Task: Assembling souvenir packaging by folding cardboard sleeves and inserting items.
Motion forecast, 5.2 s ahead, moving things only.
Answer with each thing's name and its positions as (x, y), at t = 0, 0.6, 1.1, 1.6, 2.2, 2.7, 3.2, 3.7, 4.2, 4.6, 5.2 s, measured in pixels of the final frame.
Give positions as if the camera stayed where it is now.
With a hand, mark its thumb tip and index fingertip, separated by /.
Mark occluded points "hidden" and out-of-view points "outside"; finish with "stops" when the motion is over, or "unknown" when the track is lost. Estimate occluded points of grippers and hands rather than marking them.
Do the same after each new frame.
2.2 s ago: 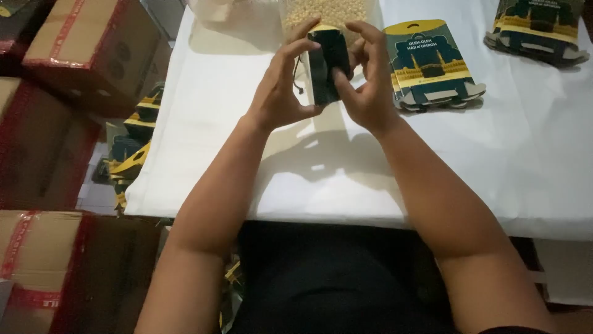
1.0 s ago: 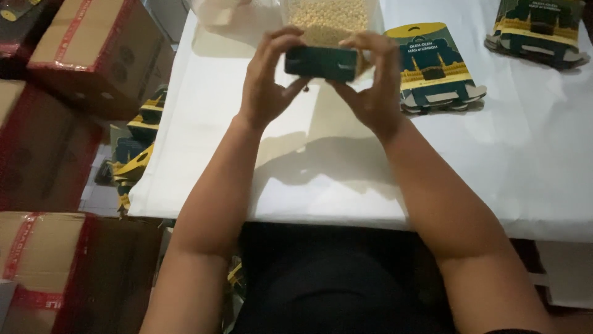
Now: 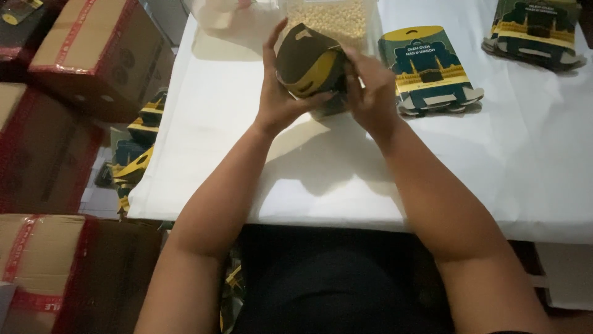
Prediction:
green and yellow cardboard souvenir box: (313, 67) (322, 77) (318, 75) (319, 75) (314, 79) (317, 78) (204, 72) hidden hidden hidden hidden
left hand: (332, 93)/(283, 20) (336, 100)/(308, 39) (295, 76)/(296, 35) (292, 58)/(294, 52) (298, 58)/(296, 65) (298, 62)/(305, 56) (183, 69)/(163, 60) (65, 91)/(64, 91) (311, 52)/(302, 38) (321, 90)/(317, 81) (320, 96)/(319, 85)
right hand: (344, 67)/(336, 50) (339, 82)/(326, 80) (342, 63)/(345, 58) (338, 67)/(359, 30) (305, 87)/(312, 50) (341, 69)/(352, 42) (312, 114)/(312, 112) (309, 117)/(308, 111) (319, 98)/(323, 89) (385, 77)/(423, 43) (432, 51)/(435, 55)

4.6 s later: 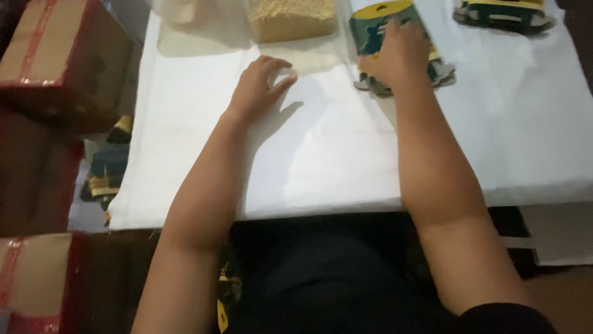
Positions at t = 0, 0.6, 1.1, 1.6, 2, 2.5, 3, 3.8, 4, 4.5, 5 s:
green and yellow cardboard souvenir box: (398, 45) (407, 42) (300, 36) (286, 27) (290, 26) (291, 36) (295, 43) (287, 55) (284, 49) (289, 47) (290, 46)
left hand: (294, 78)/(290, 69) (294, 84)/(292, 72) (234, 39)/(270, 54) (276, 52)/(262, 24) (285, 59)/(266, 25) (311, 82)/(271, 16) (311, 85)/(261, 17) (263, 42)/(265, 19) (279, 51)/(290, 27) (293, 63)/(276, 37) (291, 59)/(283, 54)
right hand: (359, 57)/(394, 18) (403, 25)/(406, 29) (330, 30)/(338, 26) (308, 44)/(308, 21) (311, 47)/(315, 15) (298, 72)/(295, 45) (305, 51)/(305, 20) (320, 60)/(313, 25) (298, 64)/(307, 32) (292, 62)/(305, 47) (285, 66)/(297, 55)

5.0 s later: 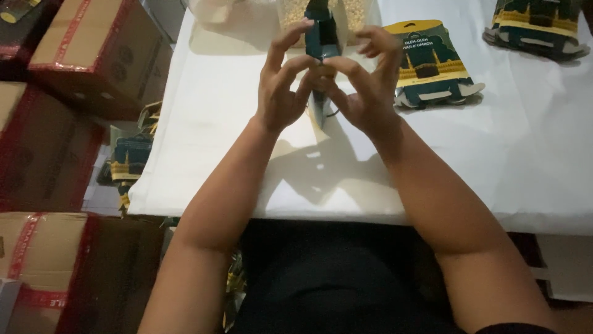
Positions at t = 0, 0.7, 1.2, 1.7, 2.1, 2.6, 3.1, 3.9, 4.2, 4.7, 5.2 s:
green and yellow cardboard souvenir box: (323, 54) (337, 50) (330, 51) (323, 50) (323, 46) (331, 43) (336, 60) (324, 57) (323, 57) (310, 49) (313, 39)
left hand: (322, 67)/(315, 61) (311, 64)/(305, 32) (339, 89)/(317, 58) (328, 76)/(320, 67) (325, 77)/(307, 59) (314, 66)/(302, 47) (328, 80)/(318, 53) (313, 77)/(324, 61) (326, 73)/(332, 56) (317, 65)/(313, 60) (296, 47)/(276, 18)
right hand: (315, 73)/(329, 63) (365, 53)/(371, 25) (332, 73)/(333, 56) (330, 68)/(331, 60) (328, 89)/(325, 63) (355, 51)/(361, 31) (335, 60)/(337, 55) (342, 68)/(330, 41) (339, 62)/(331, 37) (326, 71)/(331, 41) (331, 61)/(361, 20)

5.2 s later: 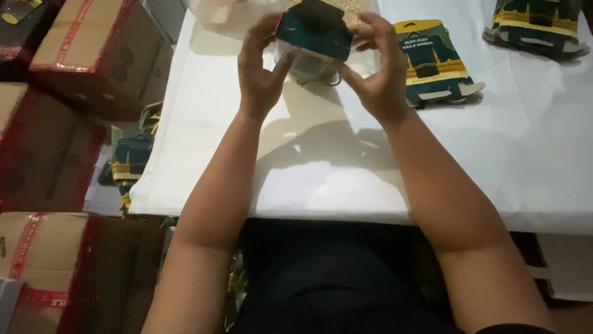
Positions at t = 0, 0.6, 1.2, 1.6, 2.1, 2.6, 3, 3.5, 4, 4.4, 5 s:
green and yellow cardboard souvenir box: (313, 39) (328, 64) (329, 65) (327, 47) (321, 61) (327, 32) (337, 29) (341, 56) (316, 61) (310, 54) (321, 57)
left hand: (296, 47)/(277, 18) (337, 100)/(320, 54) (332, 95)/(316, 60) (329, 85)/(303, 23) (319, 79)/(305, 43) (293, 51)/(285, 23) (285, 47)/(277, 22) (315, 61)/(278, 12) (333, 83)/(292, 18) (324, 70)/(279, 14) (334, 85)/(301, 25)
right hand: (331, 60)/(361, 20) (340, 73)/(337, 40) (334, 68)/(346, 28) (332, 70)/(349, 25) (317, 83)/(334, 41) (346, 47)/(388, 7) (364, 41)/(406, 6) (352, 50)/(392, 11) (334, 73)/(349, 15) (357, 41)/(356, 42) (356, 61)/(343, 46)

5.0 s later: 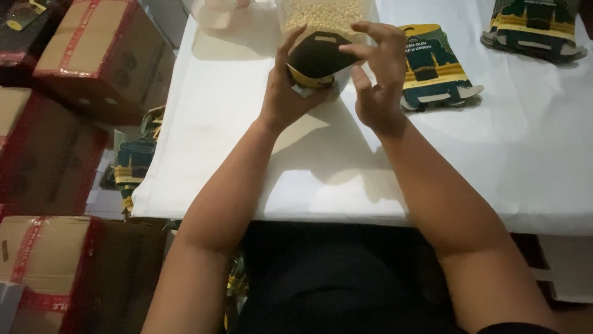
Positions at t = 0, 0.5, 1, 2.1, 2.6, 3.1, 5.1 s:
green and yellow cardboard souvenir box: (321, 61) (319, 69) (319, 68) (316, 73) (304, 72) (142, 96) hidden
left hand: (334, 89)/(301, 30) (293, 63)/(295, 29) (295, 54)/(294, 44) (284, 47)/(295, 30) (309, 104)/(299, 64) (135, 111)/(97, 96) (314, 70)/(319, 64)
right hand: (355, 65)/(343, 50) (340, 63)/(344, 53) (334, 64)/(362, 24) (348, 50)/(340, 43) (307, 102)/(309, 84) (309, 122)/(306, 93) unknown

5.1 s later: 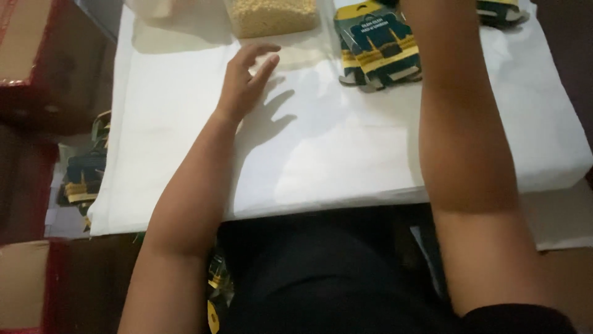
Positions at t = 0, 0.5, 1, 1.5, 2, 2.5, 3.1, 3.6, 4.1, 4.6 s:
green and yellow cardboard souvenir box: hidden (264, 30) (277, 35) (273, 40) (274, 47) (264, 44) (271, 42) (270, 39) (292, 32) (273, 41)
left hand: (274, 56)/(279, 49) (243, 42)/(243, 27) (290, 79)/(258, 23) (289, 72)/(246, 19) (262, 56)/(252, 38) (248, 36)/(253, 18) (274, 61)/(257, 30) (256, 59)/(230, 15) (278, 67)/(263, 34) (285, 66)/(274, 49)

